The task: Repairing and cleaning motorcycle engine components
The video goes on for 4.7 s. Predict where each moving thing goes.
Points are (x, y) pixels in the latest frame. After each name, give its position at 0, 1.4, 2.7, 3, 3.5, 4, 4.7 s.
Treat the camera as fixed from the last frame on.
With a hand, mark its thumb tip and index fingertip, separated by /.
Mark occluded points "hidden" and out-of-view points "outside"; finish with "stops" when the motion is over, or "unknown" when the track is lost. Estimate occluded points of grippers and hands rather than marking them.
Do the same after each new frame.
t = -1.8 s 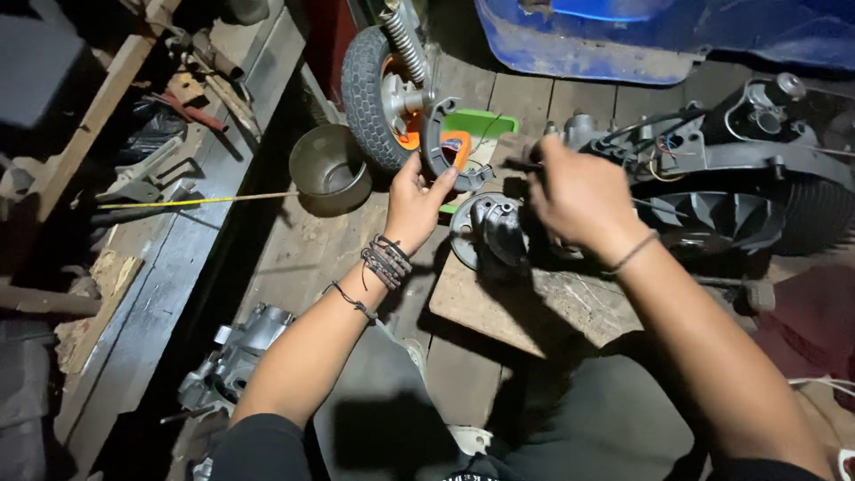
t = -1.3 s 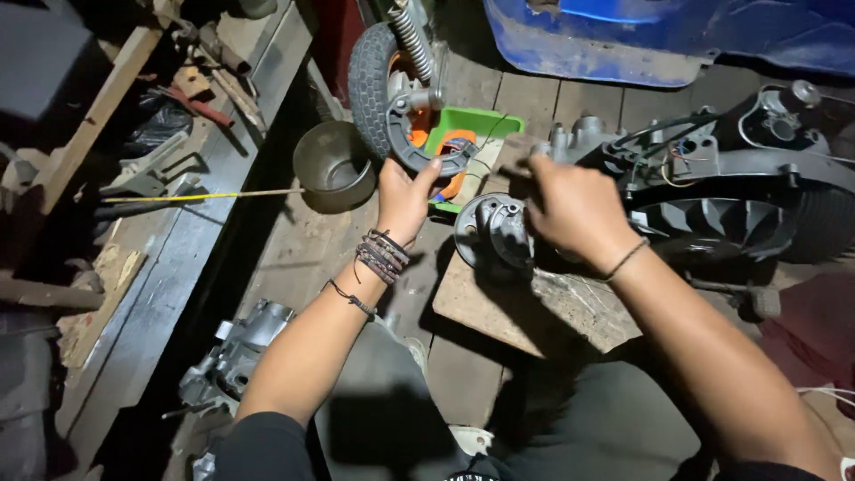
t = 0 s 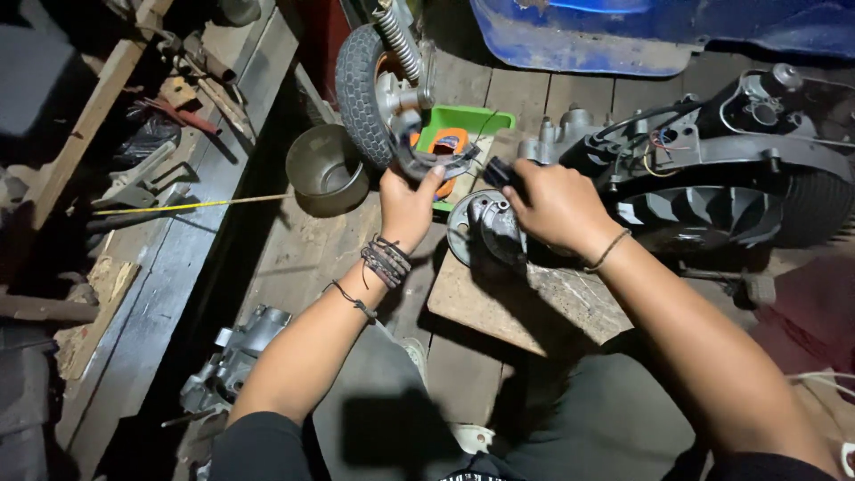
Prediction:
black cleaning brush: (501, 174) (517, 148) (508, 155) (500, 162) (505, 152) (502, 160) (505, 165)
right hand: (512, 194)/(525, 184) (532, 180)/(541, 160) (510, 176)/(517, 165) (504, 183)/(513, 164) (526, 188)/(528, 158) (529, 195)/(522, 164) (536, 198)/(520, 145)

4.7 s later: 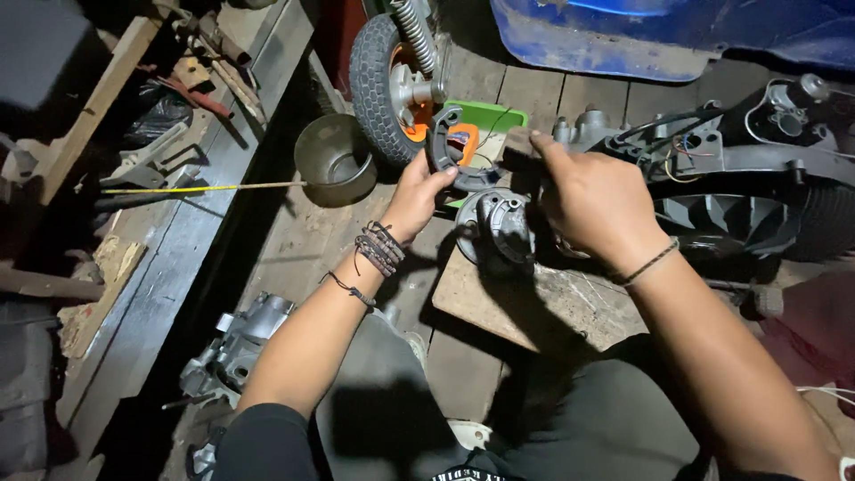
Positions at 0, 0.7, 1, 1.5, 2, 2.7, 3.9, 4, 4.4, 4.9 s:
curved metal brake shoe: (442, 155) (452, 149) (452, 149) (450, 145) (446, 143) (439, 137) (455, 149) (457, 151) (467, 161) (468, 159)
black cleaning brush: (521, 163) (489, 177) (514, 167) (495, 175) (504, 167) (489, 166) (510, 177) (500, 185) (511, 178) (521, 170)
left hand: (450, 170)/(453, 153) (460, 171)/(464, 157) (462, 170)/(466, 156) (462, 166)/(465, 152) (461, 166)/(463, 149) (454, 159)/(458, 142) (466, 174)/(469, 160) (472, 179)/(473, 164) (479, 186)/(476, 161) (473, 180)/(472, 162)
right hand: (551, 198)/(538, 144) (532, 184)/(509, 172) (548, 178)/(522, 143) (517, 190)/(522, 150) (525, 177)/(538, 141) (510, 183)/(514, 155) (531, 198)/(538, 173) (517, 205)/(528, 178) (525, 196)/(539, 169) (537, 187)/(552, 165)

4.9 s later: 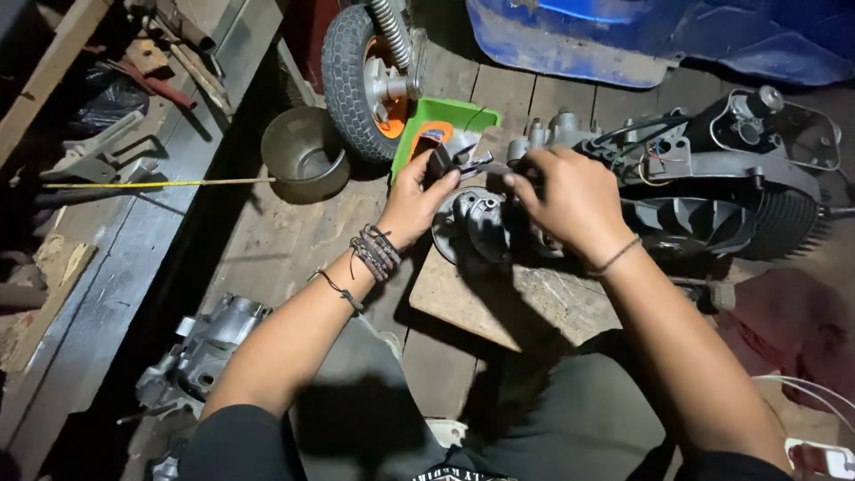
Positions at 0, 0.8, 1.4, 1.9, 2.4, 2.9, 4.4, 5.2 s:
curved metal brake shoe: (449, 158) (431, 148) (454, 143) (430, 146) (451, 166) (444, 170) (456, 182) (449, 174)
black cleaning brush: (502, 170) (496, 172) (498, 166) (491, 169) (478, 183) (492, 167) (504, 174) (456, 186)
left hand: (454, 179)/(454, 160) (439, 160)/(439, 150) (465, 165)/(466, 153) (443, 152)/(444, 147) (429, 142)/(444, 156) (400, 135)/(430, 136) (416, 140)/(455, 142) (402, 136)/(450, 139)
right hand: (518, 187)/(532, 165) (508, 193)/(519, 164) (515, 184)/(526, 160) (499, 186)/(510, 163) (491, 200)/(499, 172) (505, 191)/(516, 168) (514, 189)/(529, 166) (483, 194)/(477, 184)

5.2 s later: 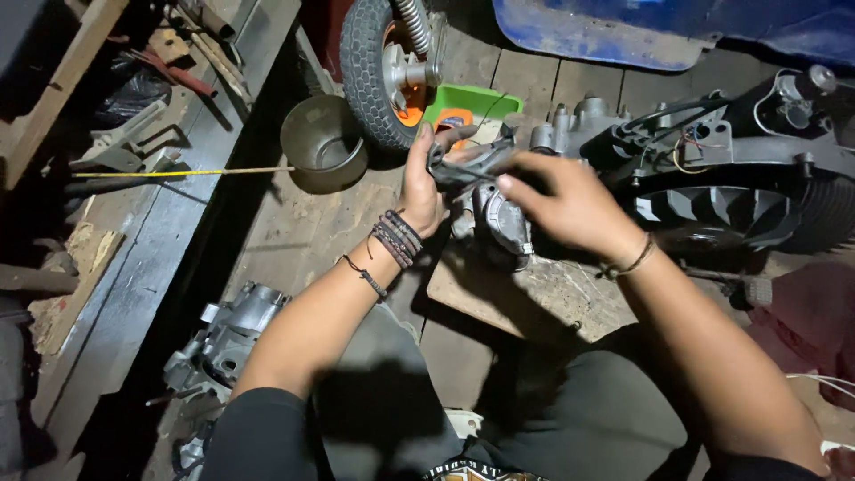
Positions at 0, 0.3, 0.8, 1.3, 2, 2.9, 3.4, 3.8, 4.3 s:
curved metal brake shoe: (468, 163) (472, 159) (476, 157) (468, 160) (474, 162) (461, 154) (457, 137) (475, 163) (498, 178)
black cleaning brush: (476, 175) (488, 174) (478, 182) (466, 176) (464, 184) (505, 164) (530, 126) (548, 121) (557, 118)
left hand: (420, 124)/(469, 127) (424, 125)/(468, 126) (429, 131)/(461, 123) (429, 130)/(474, 138) (430, 129)/(472, 132) (433, 133)/(454, 132) (455, 154)/(444, 107) (514, 212)/(496, 129) (533, 227)/(508, 133)
right hand: (503, 183)/(497, 173) (513, 188)/(508, 172) (496, 196)/(494, 179) (490, 177)/(483, 173) (482, 193)/(474, 182) (515, 188)/(524, 160) (534, 147)/(542, 124) (526, 144)/(533, 158) (537, 140)/(544, 156)

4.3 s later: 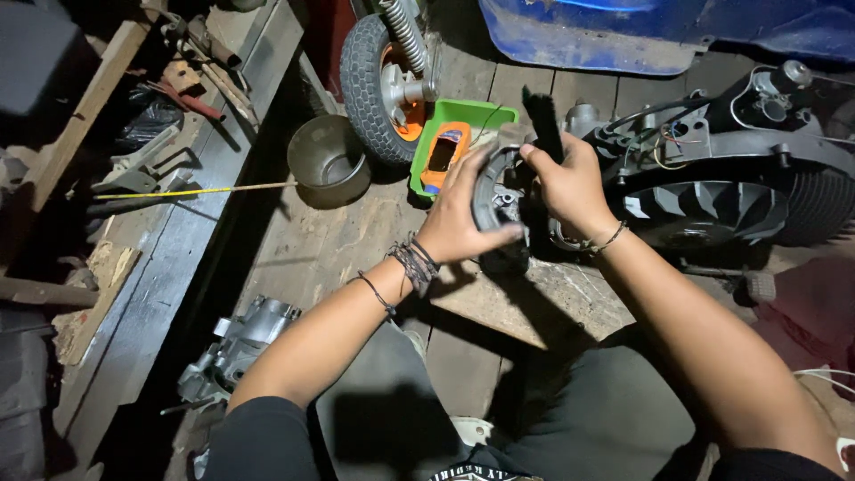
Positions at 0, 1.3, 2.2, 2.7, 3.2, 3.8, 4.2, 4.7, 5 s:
curved metal brake shoe: (488, 184) (459, 184) (459, 166) (454, 166) (460, 171) stops
black cleaning brush: (544, 126) (466, 167) (471, 184) (499, 174) (507, 171) (490, 183) (489, 186) (540, 140) (544, 116)
left hand: (524, 230)/(496, 142) (433, 145)/(465, 144) (414, 132)/(448, 140) (407, 134)/(432, 143) (417, 151)/(446, 158) (423, 154)/(451, 161) (423, 153)/(453, 162) (419, 165)/(408, 133) (412, 138)/(439, 146)
right hand: (525, 147)/(534, 162) (490, 172)/(488, 193) (482, 204)/(509, 188) (502, 193)/(532, 176) (512, 188)/(540, 177) (496, 206)/(522, 185) (495, 205)/(524, 189) (545, 158)/(574, 155) (567, 126)/(568, 157)

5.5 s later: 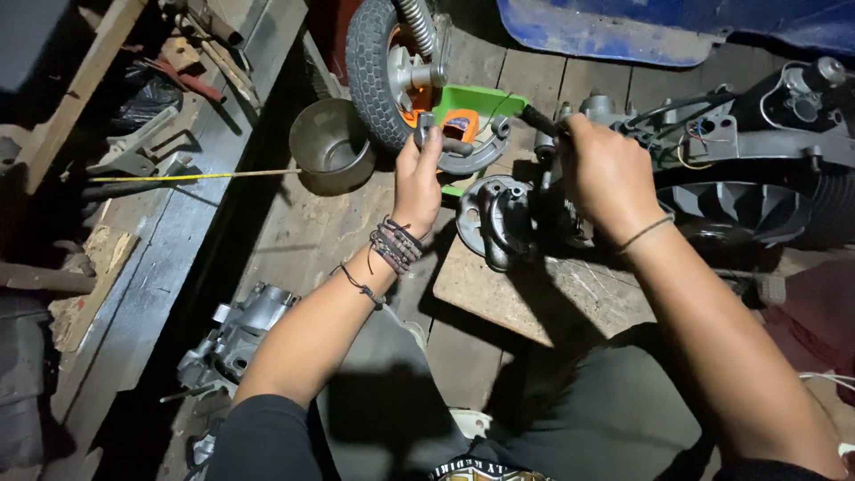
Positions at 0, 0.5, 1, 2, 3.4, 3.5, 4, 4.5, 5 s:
curved metal brake shoe: (468, 162) (462, 160) (469, 168) (463, 166) (484, 203) (485, 201) (477, 168) (488, 167) (494, 192)
black cleaning brush: (540, 122) (534, 129) (537, 142) (534, 146) (543, 131) (525, 139) (524, 145) (547, 134) (526, 161)
left hand: (432, 130)/(445, 141) (424, 124)/(438, 141) (437, 129)/(451, 147) (426, 120)/(453, 137) (473, 149)/(496, 171) (479, 151)/(501, 165) (493, 174)/(490, 185) (488, 187)/(487, 165) (491, 193)/(490, 176)
right hand: (570, 152)/(574, 136) (568, 158)/(555, 134) (572, 163)/(564, 148) (562, 170)/(561, 147) (567, 153)/(559, 122) (548, 161)/(542, 130) (547, 165)/(549, 141) (566, 157)/(566, 128) (553, 181)/(548, 152)

